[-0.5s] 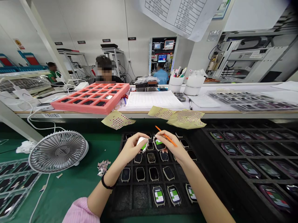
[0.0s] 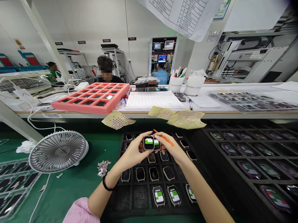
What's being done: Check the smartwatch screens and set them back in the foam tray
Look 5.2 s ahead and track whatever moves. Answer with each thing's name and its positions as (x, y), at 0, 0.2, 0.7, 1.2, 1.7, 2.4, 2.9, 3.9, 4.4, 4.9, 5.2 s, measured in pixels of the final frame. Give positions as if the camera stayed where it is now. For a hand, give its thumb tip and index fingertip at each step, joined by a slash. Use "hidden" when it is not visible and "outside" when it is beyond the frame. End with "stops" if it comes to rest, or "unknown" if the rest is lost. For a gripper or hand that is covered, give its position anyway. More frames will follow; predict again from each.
orange stylus stick: (164, 138) (163, 139) (163, 143) (165, 145) (164, 146) (194, 162) (197, 163) (197, 170) (197, 169) (176, 151) (169, 144)
smartwatch body: (149, 143) (150, 145) (149, 146) (151, 150) (151, 150) (146, 147) (147, 148) (149, 150) (149, 150) (149, 149) (148, 147)
left hand: (152, 150)/(153, 133) (153, 151)/(155, 137) (154, 150)/(155, 138) (156, 153)/(158, 141) (156, 153)/(159, 142) (154, 153)/(151, 137) (154, 154)/(151, 138) (153, 154)/(154, 140) (153, 153)/(155, 139) (155, 153)/(155, 139) (150, 148)/(153, 137)
right hand: (155, 136)/(152, 138) (154, 137)/(150, 138) (154, 146)/(148, 140) (157, 151)/(148, 144) (154, 152)/(148, 140) (194, 154)/(173, 159) (195, 153)/(174, 158) (197, 159)/(174, 165) (196, 158)/(172, 164) unknown

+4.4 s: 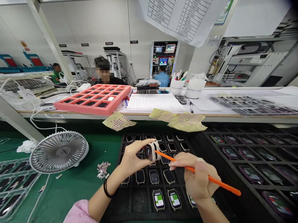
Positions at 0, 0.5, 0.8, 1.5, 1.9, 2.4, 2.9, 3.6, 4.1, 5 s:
orange stylus stick: (198, 172) (177, 153) (170, 147) (166, 144) (172, 143) (190, 141) (209, 169) (181, 191) (181, 188) (172, 150)
smartwatch body: (150, 152) (150, 151) (149, 149) (153, 150) (140, 140) (142, 139) (184, 166) (188, 176) (188, 176) hidden
smartwatch body: (156, 151) (156, 150) (155, 148) (159, 147) (160, 145) (174, 142) (199, 172) stops
smartwatch body: (159, 199) (159, 199) (159, 199) (159, 199) (159, 199) (159, 199) (159, 199) (162, 199) (163, 201) (154, 160)
smartwatch body: (174, 199) (174, 199) (174, 199) (174, 199) (174, 199) (174, 199) (174, 199) (175, 199) (175, 196) (164, 154)
left hand: (154, 156)/(156, 141) (156, 155)/(156, 141) (151, 150)/(154, 139) (158, 158)/(156, 141) (147, 146)/(139, 131) (149, 142)/(144, 131) (186, 168)/(187, 167) (167, 203)/(166, 194) (164, 222)/(166, 195) (153, 157)/(156, 155)

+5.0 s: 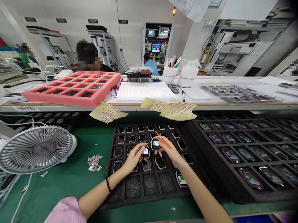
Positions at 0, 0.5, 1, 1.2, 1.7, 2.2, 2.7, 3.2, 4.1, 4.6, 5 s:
right hand: (157, 141)/(154, 140) (156, 145)/(153, 141) (156, 144)/(154, 142) (156, 144)/(154, 142) (154, 148)/(153, 140) (153, 150)/(152, 141) (154, 147)/(153, 142) (153, 149)/(153, 141) (156, 143)/(154, 142) (154, 148)/(153, 140) (155, 146)/(154, 141)

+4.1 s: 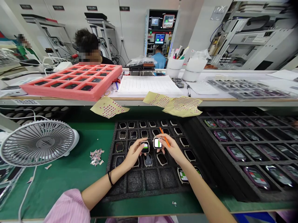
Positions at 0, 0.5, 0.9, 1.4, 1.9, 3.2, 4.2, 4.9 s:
right hand: (158, 139)/(156, 138) (156, 144)/(155, 136) (157, 141)/(156, 137) (158, 140)/(157, 136) (158, 140)/(156, 137) (156, 144)/(157, 137) (155, 145)/(156, 138) (155, 146)/(155, 138)

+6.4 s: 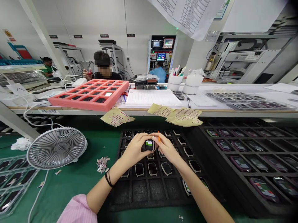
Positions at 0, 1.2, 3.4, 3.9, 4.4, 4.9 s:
orange stylus stick: (159, 137) (159, 148) hidden (184, 157) (162, 147) (166, 143)
smartwatch body: (149, 144) (148, 151) (148, 150) (148, 150) (147, 147) (151, 144)
right hand: (153, 138)/(149, 136) (151, 155)/(144, 141) unknown

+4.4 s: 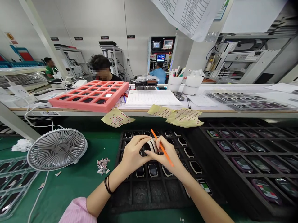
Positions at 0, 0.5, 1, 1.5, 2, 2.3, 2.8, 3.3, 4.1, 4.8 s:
orange stylus stick: (162, 147) (166, 143) (167, 143) (169, 143) (174, 147) (176, 151) (173, 161) (143, 197) (210, 186) (205, 187)
smartwatch body: (147, 148) (151, 145) (148, 143) (141, 137) (141, 146) (138, 155) (126, 169) (122, 196) (122, 193) (122, 193)
smartwatch body: (153, 146) (158, 143) (157, 142) (159, 142) (165, 151) (167, 156) (165, 169) (138, 198) (144, 195) (144, 195)
left hand: (151, 150)/(153, 140) (155, 151)/(152, 137) (152, 148)/(148, 135) (144, 142)/(140, 130) (145, 151)/(141, 137) (141, 159)/(137, 145) (128, 173)/(127, 159) (122, 200)/(128, 189) (170, 198)/(171, 191) (189, 201)/(188, 181)
right hand: (147, 151)/(160, 149) (152, 146)/(165, 145) (156, 141)/(165, 144) (157, 142)/(166, 144) (163, 140)/(169, 147) (165, 144)/(169, 151) (162, 157)/(168, 163) (139, 195)/(139, 198) (204, 182)/(202, 182) (199, 179)/(196, 181)

